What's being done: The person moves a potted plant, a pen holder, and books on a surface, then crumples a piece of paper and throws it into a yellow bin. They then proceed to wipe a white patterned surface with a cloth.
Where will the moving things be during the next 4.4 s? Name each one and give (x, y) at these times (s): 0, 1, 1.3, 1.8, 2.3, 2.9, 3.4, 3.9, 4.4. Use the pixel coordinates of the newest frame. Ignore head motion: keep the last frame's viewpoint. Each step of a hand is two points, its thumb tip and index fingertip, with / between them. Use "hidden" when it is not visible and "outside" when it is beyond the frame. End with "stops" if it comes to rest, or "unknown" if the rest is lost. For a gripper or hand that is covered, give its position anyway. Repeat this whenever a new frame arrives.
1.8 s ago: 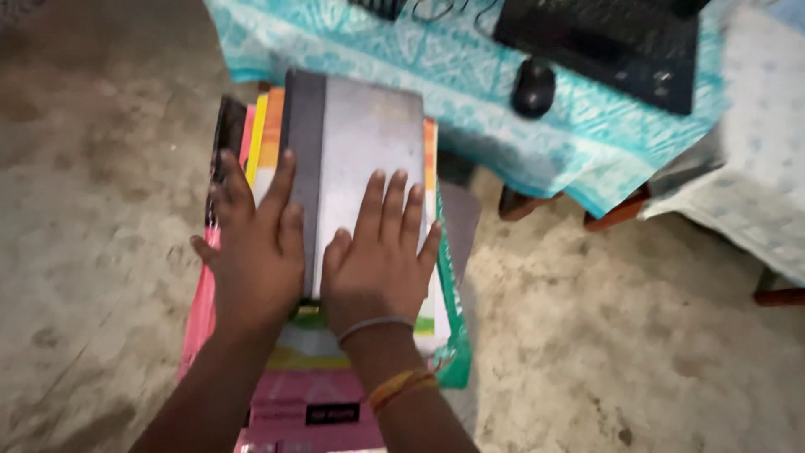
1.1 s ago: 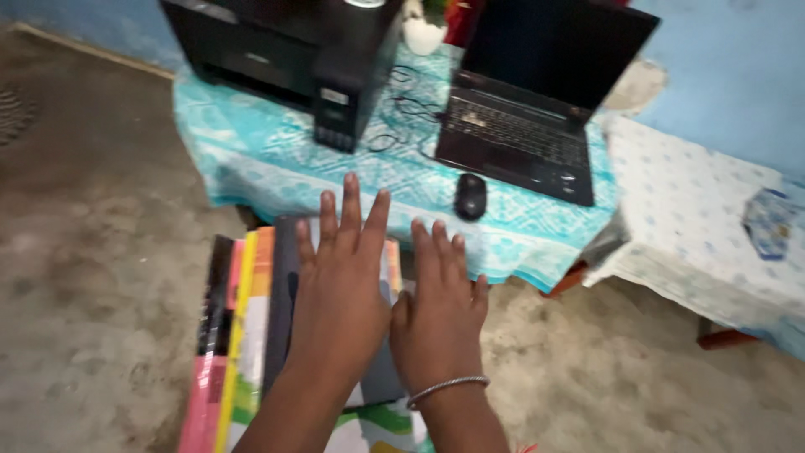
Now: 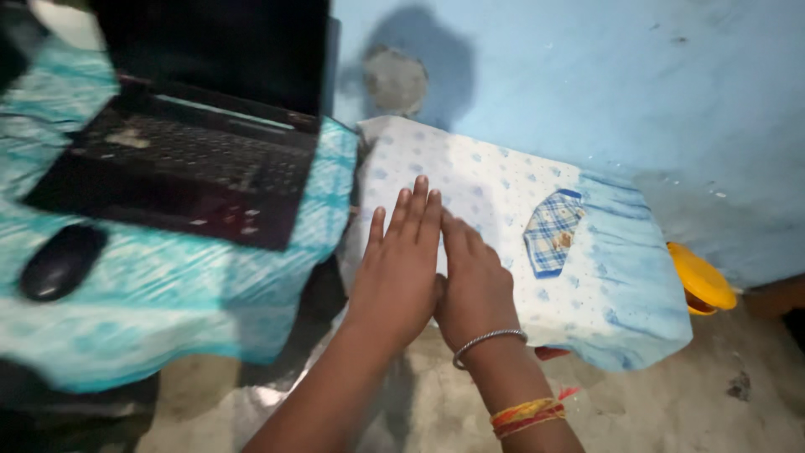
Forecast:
blue and white plaid cloth: (553, 233) (553, 233) (565, 246) (545, 243) (514, 259) (511, 254) (435, 251) (522, 257) (574, 298)
left hand: (429, 278)/(433, 193) (488, 288)/(485, 261) (487, 287)/(489, 262) (476, 282)/(481, 261) (475, 277)/(480, 255) (407, 271)/(402, 242) (413, 269)/(408, 245) (420, 269)/(403, 241) (467, 290)/(459, 260)
right hand: (441, 279)/(443, 216) (527, 282)/(560, 257) (529, 271)/(548, 266) (518, 262)/(519, 251) (505, 290)/(508, 280) (496, 280)/(498, 267) (408, 296)/(410, 276) (502, 285)/(509, 266) (565, 323)/(566, 302)

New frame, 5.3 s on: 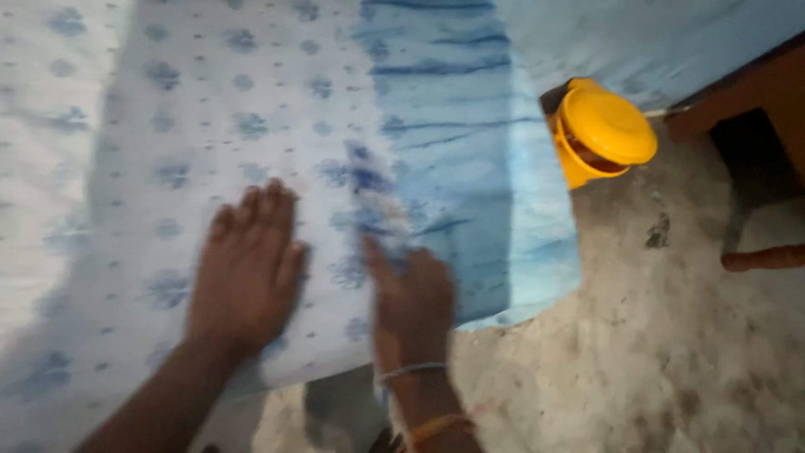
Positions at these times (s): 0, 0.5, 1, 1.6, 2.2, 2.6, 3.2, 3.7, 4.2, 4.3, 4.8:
blue and white plaid cloth: (380, 214) (464, 187) (508, 199) (567, 193) (307, 226) (410, 178) (237, 165) outside outside outside outside
left hand: (299, 243)/(279, 191) (394, 212)/(379, 163) (436, 214)/(433, 168) (440, 218)/(432, 174) (228, 248)/(220, 191) (179, 238)/(176, 192) outside outside outside outside outside
right hand: (384, 266)/(369, 240) (468, 242)/(452, 204) (502, 225)/(504, 223) (563, 221)/(571, 217) (256, 302)/(247, 240) (374, 189)/(387, 166) (190, 198)/(199, 164) outside outside outside outside

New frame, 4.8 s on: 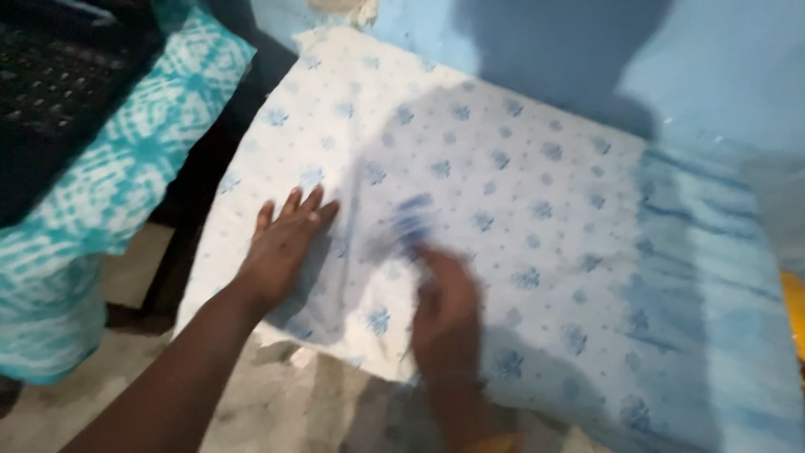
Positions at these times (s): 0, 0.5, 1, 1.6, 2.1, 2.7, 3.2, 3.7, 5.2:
blue and white plaid cloth: (405, 229) (412, 247) (443, 237) (403, 267) (663, 392) (687, 382) (433, 313) (405, 232) (400, 169)
left hand: (312, 222)/(333, 207) (326, 223)/(345, 200) (321, 226)/(345, 206) (342, 249)/(346, 216) (398, 293)/(389, 241) (469, 328)/(466, 281) (375, 287)/(376, 251) (357, 252)/(353, 208) (380, 194)/(368, 158)
right hand: (431, 275)/(422, 251) (435, 278)/(429, 255) (465, 274)/(465, 261) (425, 307)/(426, 271) (639, 419)/(659, 400) (662, 404)/(682, 385) (434, 340)/(436, 323) (420, 287)/(392, 248) (430, 207)/(418, 175)

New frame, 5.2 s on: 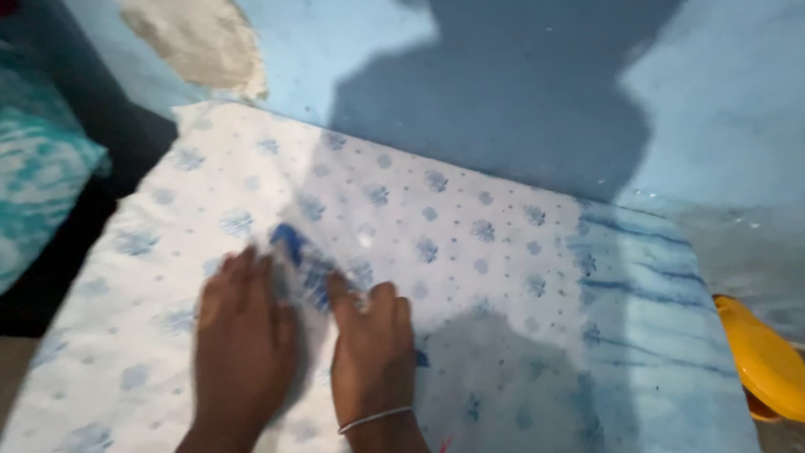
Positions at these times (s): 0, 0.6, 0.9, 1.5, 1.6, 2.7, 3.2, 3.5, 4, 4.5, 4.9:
blue and white plaid cloth: (308, 274) (603, 294) (545, 283) (662, 343) (628, 325) (751, 377) (705, 317) (549, 276) (663, 275) (714, 331) (585, 378)
left hand: (287, 307)/(268, 258) (440, 268)/(421, 221) (508, 297)/(496, 254) (596, 338)/(577, 289) (608, 343)/(590, 297) (560, 327)/(550, 283) (554, 324)/(543, 282) (552, 332)/(526, 290) (547, 322)/(529, 279) (544, 324)/(533, 282) (563, 395)/(551, 349)
right hand: (353, 318)/(333, 278) (596, 327)/(621, 300) (523, 332)/(518, 297) (635, 363)/(648, 348) (615, 366)/(618, 349) (716, 366)/(731, 340) (702, 359)/(703, 321) (553, 320)/(541, 293) (639, 317)/(642, 283) (711, 363)/(715, 330) (578, 447)/(572, 403)

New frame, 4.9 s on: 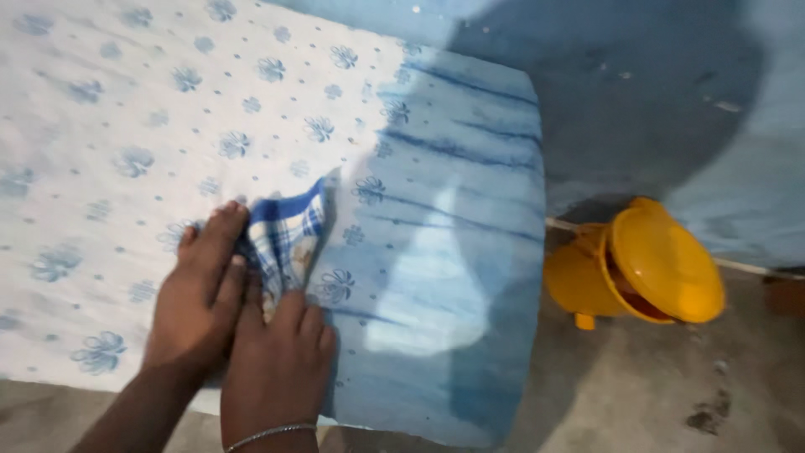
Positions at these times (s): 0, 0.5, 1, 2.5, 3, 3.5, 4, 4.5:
blue and white plaid cloth: (287, 245) (476, 284) (441, 308) (418, 275) outside outside (147, 178) (227, 190)
left hand: (237, 260)/(242, 208) (272, 281)/(274, 234) (262, 331)/(253, 266) (205, 325)/(214, 263) outside outside (18, 268)/(11, 196) (144, 236)/(161, 174)
right hand: (246, 322)/(258, 273) (444, 324)/(468, 312) (446, 359)/(448, 341) (407, 323)/(426, 286) outside (14, 183)/(35, 139) (123, 258)/(124, 196) (265, 264)/(248, 185)

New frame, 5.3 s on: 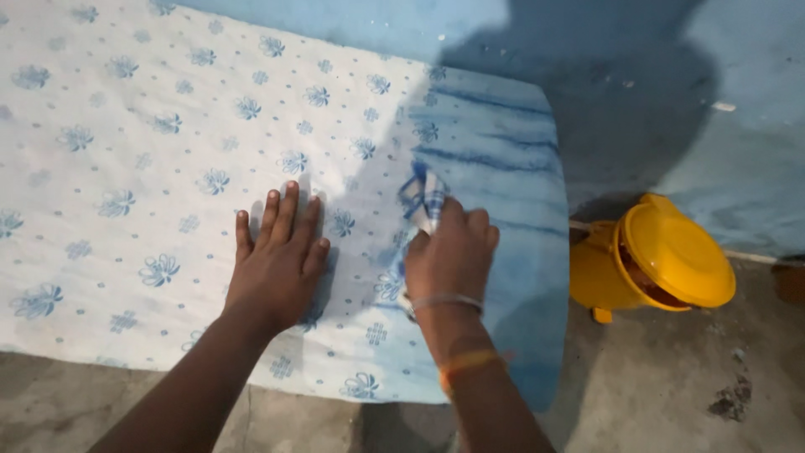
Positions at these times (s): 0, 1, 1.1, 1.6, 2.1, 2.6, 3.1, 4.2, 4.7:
blue and white plaid cloth: (423, 208) (415, 208) (324, 189) (465, 186) (272, 229) (270, 286) (300, 350) (467, 248) (370, 211)
left hand: (321, 244)/(313, 199) (209, 254)/(199, 197) (208, 258)/(199, 199) (207, 248)/(199, 190) (210, 274)/(200, 224) (247, 300)/(259, 253) (286, 306)/(290, 257) (308, 270)/(297, 220) (326, 237)/(316, 191)
right hand: (426, 239)/(438, 213) (412, 243)/(427, 207) (312, 226)/(304, 178) (452, 218)/(471, 188) (288, 291)/(255, 250) (257, 366)/(259, 338) (319, 424)/(295, 375) (474, 298)/(469, 251) (359, 229)/(378, 247)

